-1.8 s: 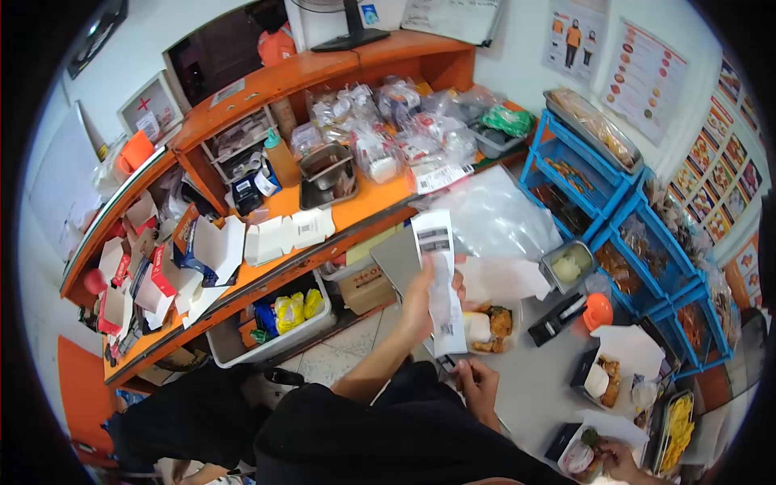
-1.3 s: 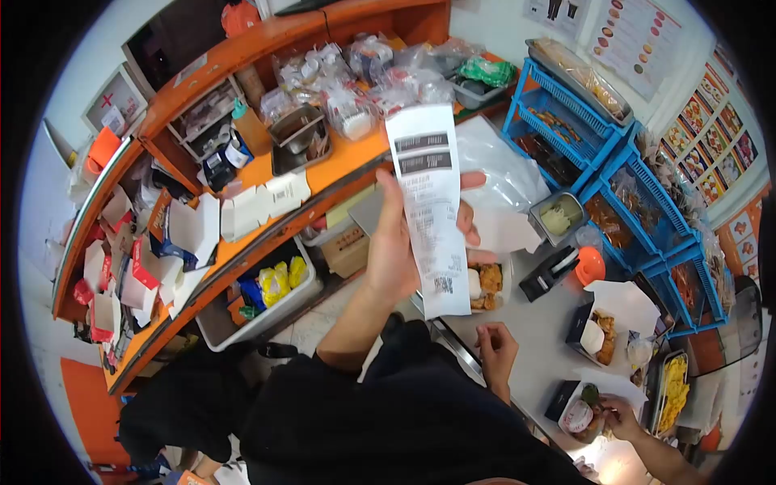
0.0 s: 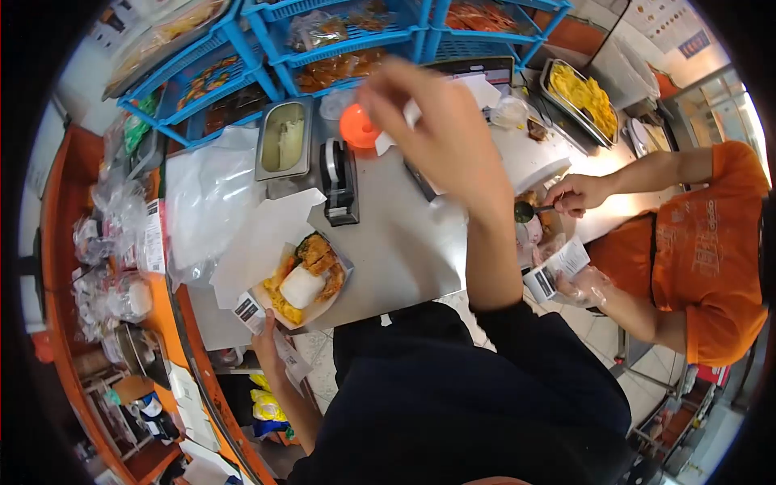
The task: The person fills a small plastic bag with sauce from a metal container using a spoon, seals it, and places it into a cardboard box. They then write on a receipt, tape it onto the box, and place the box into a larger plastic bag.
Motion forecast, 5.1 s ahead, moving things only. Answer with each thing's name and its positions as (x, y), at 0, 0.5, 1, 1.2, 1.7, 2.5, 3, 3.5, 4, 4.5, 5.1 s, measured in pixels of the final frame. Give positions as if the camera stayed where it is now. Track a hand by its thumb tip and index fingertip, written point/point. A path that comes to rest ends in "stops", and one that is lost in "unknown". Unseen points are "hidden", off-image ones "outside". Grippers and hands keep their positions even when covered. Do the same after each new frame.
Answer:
white printed receipt: (269, 333) (267, 331) (267, 333) (266, 331) (271, 337) (258, 307) (246, 308) (234, 308) (224, 308) stops
small orange and navy meal box: (424, 176) (452, 153) (456, 157) (430, 176) stops
blue pen: hidden hidden hidden hidden hidden hidden hidden hidden (260, 315) (296, 270) (256, 306)
left hand: (270, 312)/(270, 312) (269, 311)/(268, 311) (268, 311)/(268, 310) (268, 312)/(268, 311) (268, 314)/(269, 313) (260, 292)/(265, 293) unknown
right hand: (370, 106)/(371, 92) (433, 203)/(433, 181) (425, 129)/(418, 119) (469, 92)/(467, 86) (494, 131)/(494, 128) (499, 127)/(491, 121) unknown

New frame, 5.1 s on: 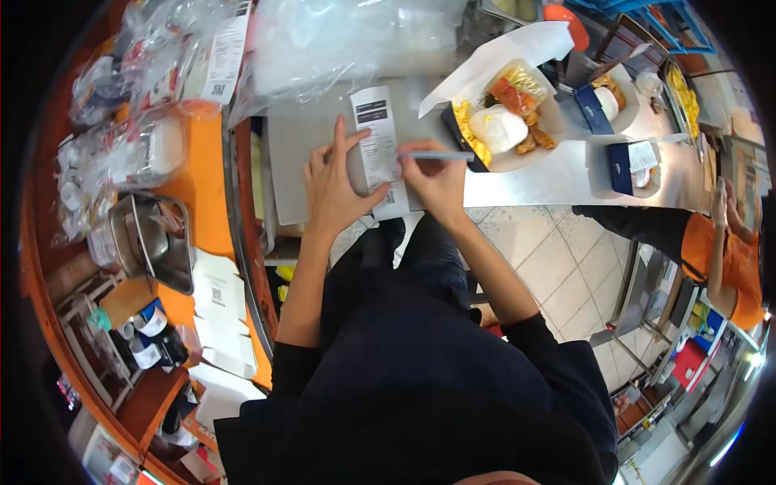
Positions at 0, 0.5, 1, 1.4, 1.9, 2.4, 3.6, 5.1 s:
white printed receipt: (380, 150) (379, 147) (379, 148) (379, 150) (374, 148) (430, 144) stops
large orange and navy meal box: (503, 121) (503, 121) (503, 121) (503, 121) (503, 121) (490, 132) (506, 143) (520, 129)
blue pen: (436, 155) (405, 150) (425, 146) (421, 151) hidden hidden hidden hidden
left hand: (386, 187)/(340, 116) (390, 192)/(335, 115) (391, 192)/(339, 115) (391, 192)/(339, 116) (395, 188)/(345, 115) (435, 103)/(406, 72) (496, 140)/(510, 131) (491, 165)/(518, 135)
right hand: (400, 163)/(398, 153) (382, 160)/(380, 151) (398, 157)/(396, 152) (403, 156)/(402, 152) (385, 160)/(400, 159) (564, 93)/(589, 84) (527, 168)/(549, 131) (560, 104)/(564, 109)

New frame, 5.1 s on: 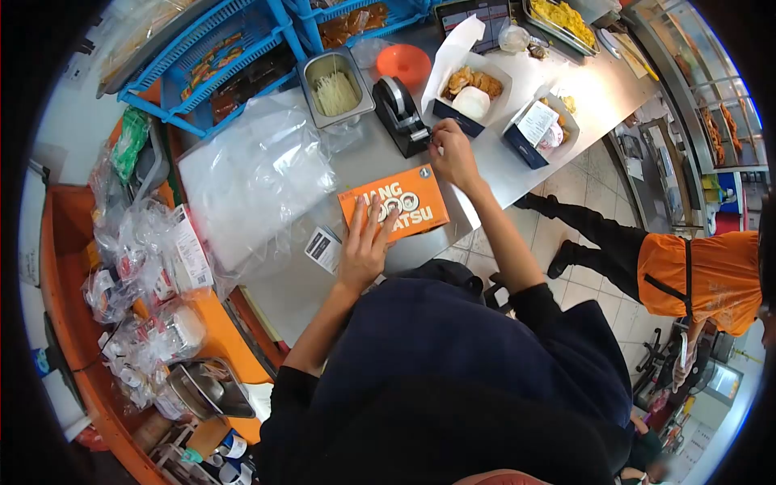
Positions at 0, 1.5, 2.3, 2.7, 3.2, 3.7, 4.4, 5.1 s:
white printed receipt: (327, 252) (362, 230) (410, 199) (390, 202) (420, 210) (424, 209) (408, 200) (408, 200)
large orange and navy meal box: (394, 205) (398, 201) (406, 198) (394, 202) (416, 206) (420, 207) (422, 194) (395, 208)
left hand: (395, 241)/(396, 210) (365, 226)/(351, 204) (406, 206)/(402, 198) (365, 208)/(352, 211) (398, 244)/(386, 249) (407, 246)/(399, 250) (391, 259)/(391, 260) (245, 201)/(236, 189)
right hand: (427, 145)/(434, 146) (438, 153)/(438, 153) (435, 166)/(439, 162) (430, 183)/(437, 175) (419, 122)/(415, 128) (438, 140)/(441, 139) (431, 243)/(449, 254) (406, 268)/(414, 238)

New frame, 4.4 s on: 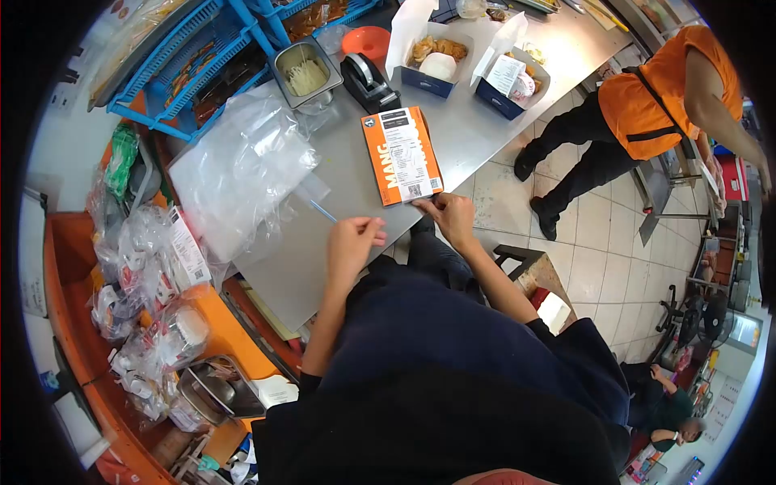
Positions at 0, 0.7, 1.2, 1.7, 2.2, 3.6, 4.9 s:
white printed receipt: (406, 153) (406, 153) (406, 153) (406, 153) (406, 153) (205, 252) (272, 318)
large orange and navy meal box: (401, 155) (372, 166) (372, 166) (372, 166) (372, 166) (224, 274) (257, 317)
large clear plastic bag: (242, 170) (246, 180) (243, 170) (215, 111) (228, 154) (289, 315) (227, 334)
left hand: (377, 219)/(379, 223) (234, 192)/(224, 183) (239, 125)/(228, 127) (196, 156)/(177, 166) (234, 137)/(245, 122) (232, 317)/(222, 305) (211, 362)/(188, 369)
right hand: (417, 203)/(438, 213) (393, 224)/(395, 191) (311, 167)/(311, 128) (259, 37)/(275, 40) (224, 113)/(224, 51) (270, 306)/(168, 250) (295, 307)/(291, 272)

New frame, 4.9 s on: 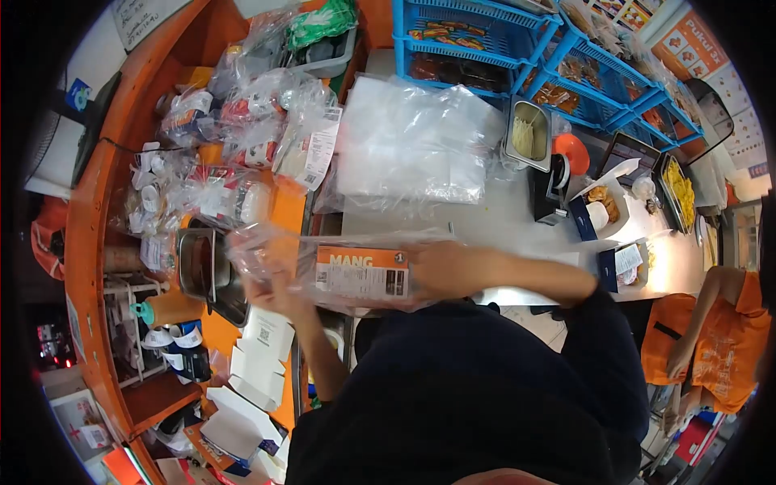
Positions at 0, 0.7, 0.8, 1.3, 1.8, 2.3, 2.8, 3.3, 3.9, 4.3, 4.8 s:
white printed receipt: (361, 281) (397, 244) (396, 247) (392, 257) (394, 276) (415, 249) (454, 244) (454, 220) (416, 231) (419, 213) (415, 240)
large orange and navy meal box: (363, 274) (398, 243) (397, 247) (394, 252) (390, 270) (409, 249) (445, 242) (444, 223) (417, 236) (413, 239) (414, 249)
large clear plastic bag: (333, 267) (359, 241) (361, 242) (356, 254) (376, 249) (401, 224) (412, 234) (415, 221) (393, 223) (393, 244) (387, 242)
small clear plastic sheet: hidden (467, 101) (471, 94) (477, 62) (442, 80) stops
left hand: (276, 265)/(243, 248) (313, 287)/(292, 243) (315, 285)/(293, 243) (310, 291)/(287, 249) (327, 300)/(310, 252) (399, 266)/(378, 228) (430, 253)/(416, 221) (448, 235)/(437, 213) (394, 205)/(383, 196) (402, 240)/(388, 228) (403, 240)/(394, 227)
right hand: (408, 299)/(425, 271) (486, 87)/(490, 86) (485, 80)/(491, 78) (503, 54)/(508, 58) (338, 285)/(332, 282) (478, 204)/(486, 159) (395, 265)/(388, 252) (537, 118)/(538, 119) (457, 237)/(458, 231) (407, 242)/(420, 246) (417, 241)/(421, 239)

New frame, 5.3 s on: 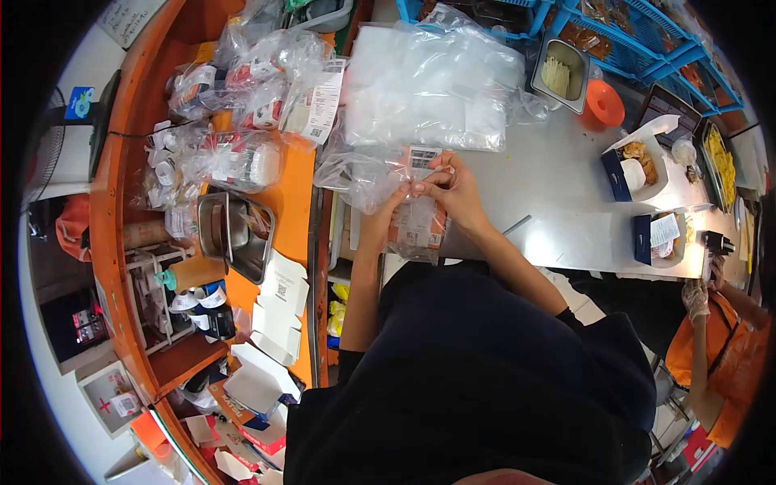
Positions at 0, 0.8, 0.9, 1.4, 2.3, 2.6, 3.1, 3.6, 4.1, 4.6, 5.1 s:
white printed receipt: (420, 200) (411, 173) (410, 175) (418, 187) (423, 190) (427, 202) (425, 169) (426, 199) (428, 201) (426, 185) (427, 191)
large clear plastic bag: (390, 192) (384, 183) (384, 185) (397, 185) (417, 185) (410, 180) (395, 193) (397, 190) (400, 188) (418, 205) (406, 189)
left hand: (404, 188)/(403, 175) (398, 176)/(396, 171) (400, 181)/(397, 174) (417, 209)/(397, 195) (421, 188)/(402, 161) (430, 171)/(413, 158) (418, 189)/(404, 179) (411, 188)/(401, 179) (406, 179)/(407, 176) (415, 204)/(415, 185) (414, 193)/(408, 178)
right hand: (417, 184)/(429, 168) (412, 217)/(413, 211) (409, 197)/(413, 193) (560, 71)/(557, 72) (525, 139)/(516, 134) (452, 219)/(452, 214) (417, 198)/(432, 201) (428, 188)/(432, 183) (428, 181)/(434, 162) (444, 196)/(442, 183) (428, 193)/(433, 190)

